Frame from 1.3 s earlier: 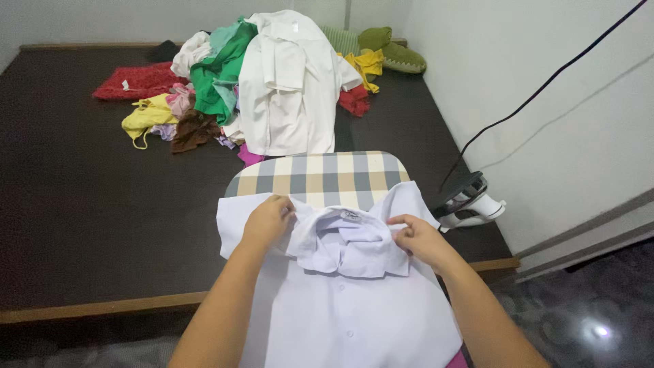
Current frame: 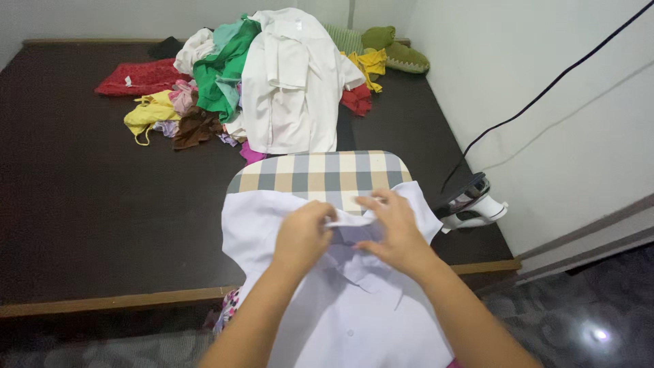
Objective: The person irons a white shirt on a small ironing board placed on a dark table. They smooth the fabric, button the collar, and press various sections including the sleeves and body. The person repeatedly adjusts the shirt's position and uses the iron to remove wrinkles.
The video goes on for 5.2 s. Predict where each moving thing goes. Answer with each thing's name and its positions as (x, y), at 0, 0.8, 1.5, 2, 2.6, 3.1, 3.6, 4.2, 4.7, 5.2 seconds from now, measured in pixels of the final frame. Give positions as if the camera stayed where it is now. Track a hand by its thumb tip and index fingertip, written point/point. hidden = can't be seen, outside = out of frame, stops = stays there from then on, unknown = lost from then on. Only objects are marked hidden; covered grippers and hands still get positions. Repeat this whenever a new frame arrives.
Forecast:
pale lavender-white collared shirt: (337, 291) (344, 274) (234, 191) (277, 192) (294, 180) (342, 81) (330, 168) stops
left hand: (329, 230)/(332, 220) (278, 279)/(266, 273) (288, 148)/(267, 126) (312, 201)/(287, 203) (273, 140)/(294, 149) (275, 82)/(276, 86) (296, 199)/(289, 203) (285, 210)/(273, 210) (284, 213)/(273, 211) (346, 232)/(342, 203)
right hand: (359, 246)/(361, 205) (371, 171)/(364, 167) (398, 171)/(392, 170) (384, 199)/(377, 196) (398, 146)/(381, 147) (409, 102)/(391, 97) (367, 190)/(378, 177) (362, 203)/(371, 192) (373, 201)/(378, 189) (345, 225)/(344, 204)

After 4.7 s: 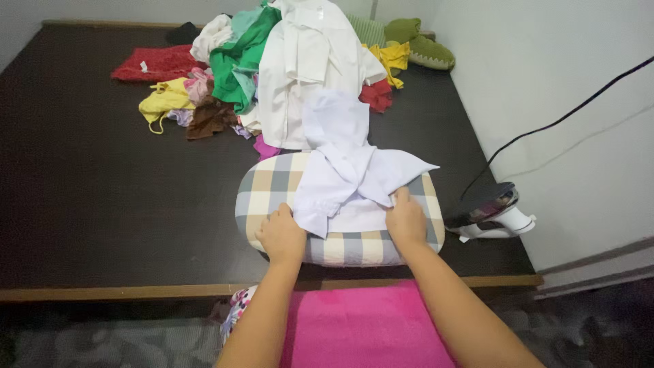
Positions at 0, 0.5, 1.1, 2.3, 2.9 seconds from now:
left hand: (299, 216)/(287, 213) (363, 239)/(360, 208) (375, 229)/(372, 201) (344, 255)/(341, 227) (358, 271)/(352, 232)
right hand: (392, 207)/(399, 195) (362, 231)/(361, 209) (375, 231)/(381, 201) (378, 269)/(377, 229) (492, 236)/(509, 227)

